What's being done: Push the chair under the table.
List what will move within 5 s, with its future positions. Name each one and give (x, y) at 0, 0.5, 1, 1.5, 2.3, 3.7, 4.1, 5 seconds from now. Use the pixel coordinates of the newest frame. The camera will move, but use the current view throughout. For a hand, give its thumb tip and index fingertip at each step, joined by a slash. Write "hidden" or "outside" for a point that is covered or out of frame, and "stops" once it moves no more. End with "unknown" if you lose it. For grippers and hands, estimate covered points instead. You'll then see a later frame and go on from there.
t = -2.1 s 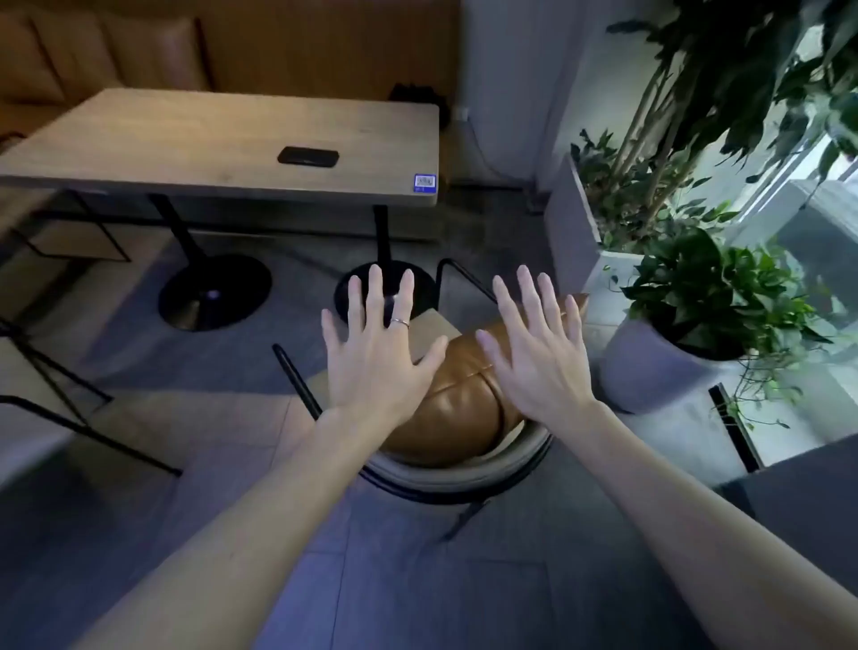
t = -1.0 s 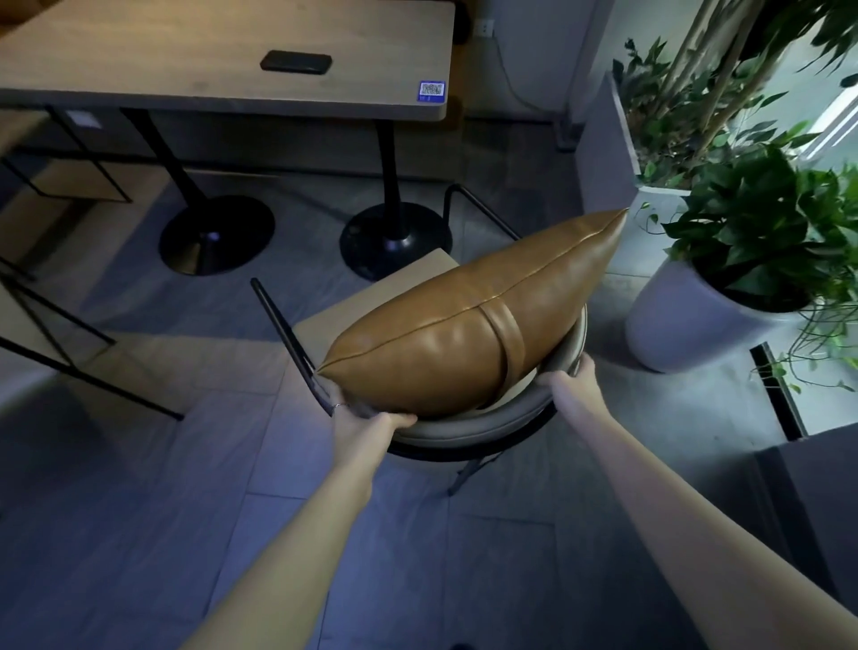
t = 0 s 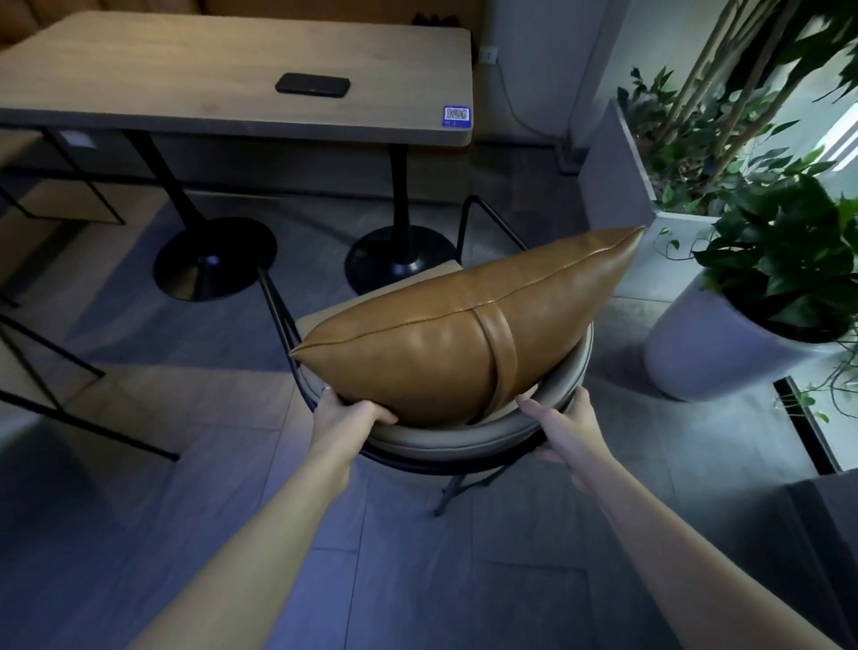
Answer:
gray armchair with brown leather cushion: (436, 365) (386, 317) (393, 317) (405, 321) (376, 290) (352, 265) (350, 265) (347, 279)
left hand: (393, 415)/(364, 382) (315, 336)/(302, 311) (328, 340)/(299, 303) (347, 330)/(322, 296) (289, 278)/(278, 247) (361, 237)/(357, 156) (366, 239)/(355, 158) (389, 224)/(365, 163)
right hand: (517, 395)/(552, 384) (437, 343)/(491, 348) (447, 355)/(475, 350) (459, 354)/(473, 351) (385, 294)/(441, 314) (333, 265)/(366, 295) (387, 261)/(433, 288) (405, 259)/(433, 260)

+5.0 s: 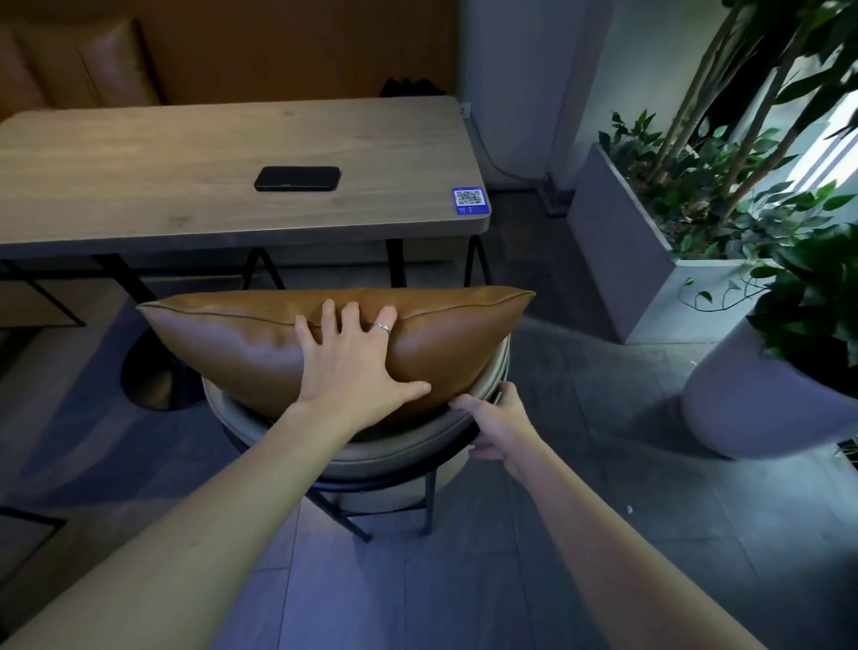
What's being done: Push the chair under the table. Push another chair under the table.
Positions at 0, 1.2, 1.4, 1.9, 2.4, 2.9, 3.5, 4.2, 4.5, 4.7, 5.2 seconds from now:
gray armchair with brown leather cushion: (359, 395) (333, 402) (333, 402) (342, 397) (375, 396) (352, 374) stops
left hand: (433, 376)/(390, 297) (489, 343)/(481, 282) (490, 343)/(481, 281) (469, 361)/(470, 288) (283, 339)/(275, 269) unknown
right hand: (448, 401)/(478, 388) (468, 375)/(505, 374) (469, 375)/(506, 373) (475, 377)/(497, 382) (435, 295)/(468, 301) unknown

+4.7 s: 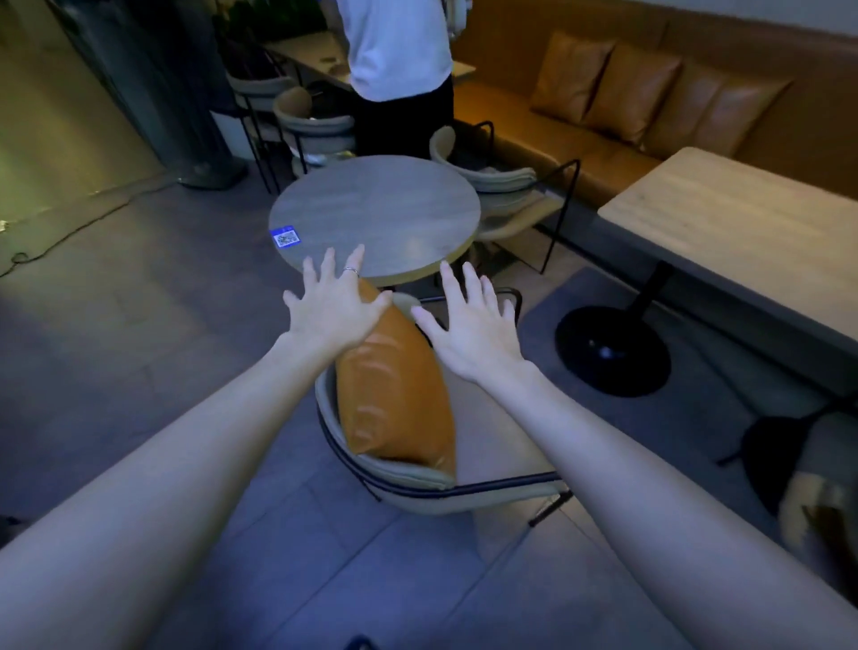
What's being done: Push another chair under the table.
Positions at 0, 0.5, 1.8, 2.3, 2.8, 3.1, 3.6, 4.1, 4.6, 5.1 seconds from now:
gray armchair with orange-tan leather cushion: (432, 415) (432, 415) (434, 409) (443, 413) (466, 411) (489, 403) (526, 383) (561, 371) (587, 359) (601, 357)
left hand: (389, 287)/(356, 242) (390, 299)/(377, 270) (364, 303)/(368, 321) (366, 310)/(364, 321) (390, 312)/(388, 323) (422, 301)/(420, 318) (473, 290)/(463, 307) (517, 282)/(502, 301) (553, 271)/(529, 290) (569, 274)/(538, 289)
right hand: (417, 303)/(447, 260) (373, 325)/(412, 307) (363, 405)/(390, 453) (339, 405)/(365, 458) (380, 414)/(408, 456) (421, 407)/(452, 450) (483, 387)/(521, 429) (542, 376)/(582, 411) (583, 365)/(629, 398) (606, 361)/(640, 384)

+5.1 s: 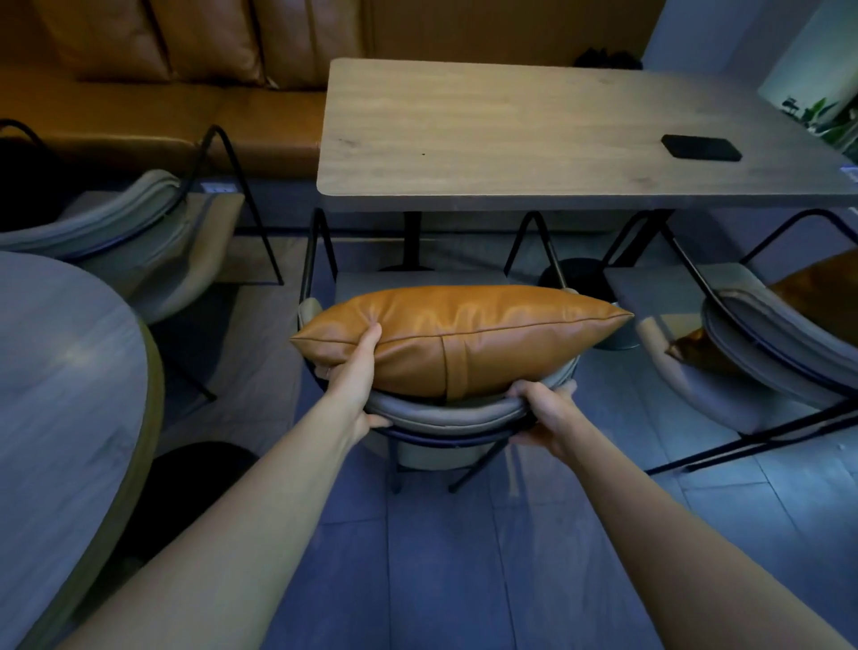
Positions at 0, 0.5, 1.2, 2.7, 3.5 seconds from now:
gray armchair with orange-tan leather cushion: (442, 351) (451, 361) (449, 362) (439, 372) (449, 369)
left hand: (381, 321)/(342, 360) (393, 332)/(358, 369) (387, 344)/(355, 370) (372, 351)/(371, 378) (383, 350)/(382, 373)
right hand: (507, 392)/(548, 381) (515, 404)/(550, 393) (504, 427)/(510, 434) (410, 423)/(421, 402) (417, 433)/(427, 401)

